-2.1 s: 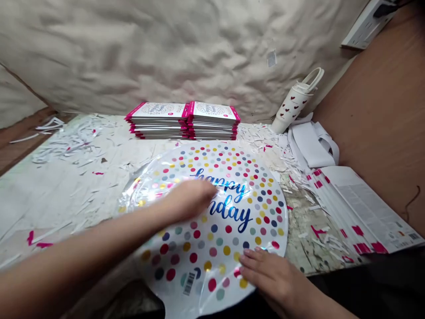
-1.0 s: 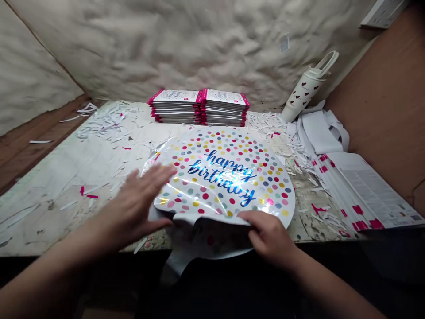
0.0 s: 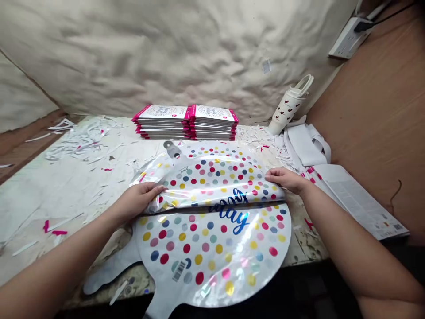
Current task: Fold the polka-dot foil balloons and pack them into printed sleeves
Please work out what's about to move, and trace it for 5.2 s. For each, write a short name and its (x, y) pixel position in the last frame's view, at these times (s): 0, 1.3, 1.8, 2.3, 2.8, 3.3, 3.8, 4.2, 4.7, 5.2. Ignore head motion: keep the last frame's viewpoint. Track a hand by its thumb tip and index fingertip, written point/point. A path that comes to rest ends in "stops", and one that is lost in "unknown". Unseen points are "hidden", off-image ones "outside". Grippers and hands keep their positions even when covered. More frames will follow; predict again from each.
polka-dot foil birthday balloon: (212, 182) (213, 173) (212, 174) (188, 178) (188, 172) (211, 155) (296, 136) (211, 212) stops
right hand: (263, 178)/(266, 181) (267, 184)/(272, 174) (255, 159)/(267, 148) (191, 205)/(178, 191) (175, 195)/(174, 193) (245, 167)/(232, 157) (318, 170)/(316, 149) (233, 236)/(218, 230) (234, 235)/(219, 228) (244, 238)/(235, 238)

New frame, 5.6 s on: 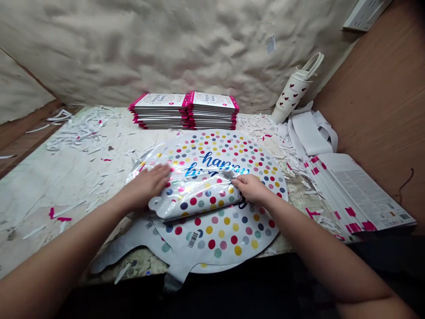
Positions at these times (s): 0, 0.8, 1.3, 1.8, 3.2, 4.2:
polka-dot foil birthday balloon: (198, 195) (199, 194) (224, 222) (224, 195) (197, 191) (260, 165)
white and pink printed sleeve: (362, 189) (362, 189) (362, 189) (362, 189) (374, 184) (254, 202)
left hand: (169, 178)/(172, 166) (210, 230)/(208, 202) (209, 230)/(225, 214) (210, 205)/(205, 216) (189, 188)/(191, 180) (265, 242)/(262, 209)
right hand: (232, 181)/(237, 191) (231, 201)/(221, 188) (249, 216)/(251, 187) (241, 198)/(239, 205) (347, 174)/(344, 173) (269, 163)/(270, 163)

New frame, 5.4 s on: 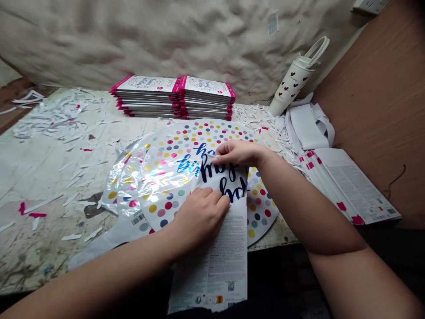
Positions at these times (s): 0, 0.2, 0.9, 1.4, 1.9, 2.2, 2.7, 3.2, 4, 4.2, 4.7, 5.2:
polka-dot foil birthday balloon: (224, 179) (219, 186) (222, 178) (217, 192) (214, 195) hidden hidden hidden hidden hidden hidden hidden
white and pink printed sleeve: (214, 244) (211, 247) (225, 178) (221, 190) (217, 189) (220, 231) (226, 239) (227, 235) (228, 216) (225, 191) (205, 194) (204, 182)
right hand: (213, 169)/(219, 169) (211, 174)/(216, 172) (248, 188)/(243, 178) (238, 209)/(242, 170) (232, 215)/(231, 181) (243, 162)/(240, 172) (212, 200)/(210, 204) (242, 186)/(235, 185) (275, 166)/(275, 151) (234, 208)/(221, 182) (224, 231)/(216, 227) (224, 216)/(204, 204)

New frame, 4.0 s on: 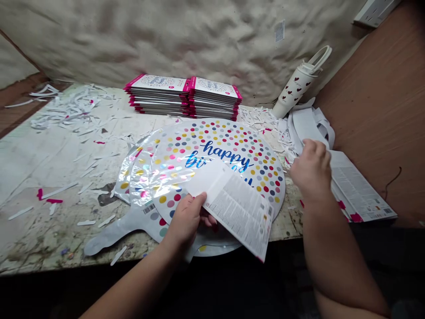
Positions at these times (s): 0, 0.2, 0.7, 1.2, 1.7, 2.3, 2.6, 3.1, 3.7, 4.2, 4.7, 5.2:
white and pink printed sleeve: (236, 206) (234, 183) (213, 186) (211, 176) (212, 174) (213, 188) (248, 175) (158, 79) stops
left hand: (212, 193)/(218, 205) (220, 207)/(224, 202) (200, 225)/(211, 219) (203, 195)/(196, 186) (201, 197)/(200, 199) (198, 196)/(199, 197) (209, 183)/(207, 148) (138, 85)/(144, 77) (218, 233)/(223, 230) (218, 231)/(210, 229) (151, 204)/(157, 180) (173, 215)/(189, 210)
right hand: (280, 162)/(280, 149) (241, 199)/(230, 174) (231, 222)/(223, 218) (230, 209)/(211, 196) (220, 209)/(210, 200) (241, 195)/(244, 204) (260, 176)/(259, 158) (265, 162)/(265, 152) (247, 232)/(232, 228) (235, 237)/(243, 229) (237, 200)/(238, 209) (275, 204)/(266, 181)

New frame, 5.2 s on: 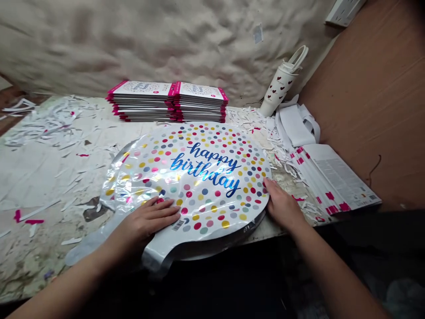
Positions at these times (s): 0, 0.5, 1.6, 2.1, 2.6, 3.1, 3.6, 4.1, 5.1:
polka-dot foil birthday balloon: (205, 182) (205, 166) (198, 154) (197, 150) (174, 152) (175, 149) (206, 138) (203, 196) (194, 183)
left hand: (165, 224)/(182, 217) (148, 174)/(155, 181) (182, 188)/(178, 170) (222, 187)/(207, 163) (190, 205)/(194, 202) (149, 186)/(147, 181) (146, 180)/(144, 167) (223, 189)/(231, 176) (210, 220)/(206, 195)
right hand: (267, 202)/(257, 180) (264, 171)/(259, 172) (246, 164)/(254, 154) (246, 134)/(259, 124) (169, 180)/(153, 167) (160, 171)/(156, 172) (226, 173)/(215, 166) (231, 216)/(219, 217) (221, 168)/(221, 158)

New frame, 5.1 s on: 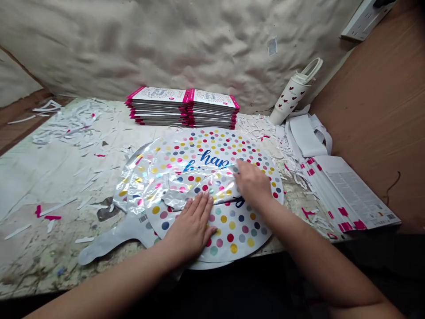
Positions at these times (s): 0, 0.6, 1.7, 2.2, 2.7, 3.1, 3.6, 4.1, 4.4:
polka-dot foil birthday balloon: (203, 188) (210, 193) (230, 195) (224, 193) (221, 182) (203, 189) (235, 198) (264, 160) (232, 163)
white and pink printed sleeve: (352, 189) (352, 189) (352, 189) (352, 189) (359, 184) (254, 196) (261, 213) (236, 214) (215, 232)
left hand: (218, 227)/(215, 201) (207, 212)/(210, 193) (221, 196)/(212, 204) (221, 195)/(211, 198) (214, 185)/(213, 178) (195, 193)/(196, 170) (224, 191)/(225, 176) (239, 238)/(242, 227) (221, 199)/(209, 194)
right hand: (231, 175)/(231, 165) (235, 214)/(224, 212) (247, 187)/(243, 182) (225, 203)/(222, 184) (350, 180)/(347, 179) (239, 203)/(232, 204) (246, 192)/(243, 192) (266, 164)/(265, 161) (238, 164)/(239, 163)

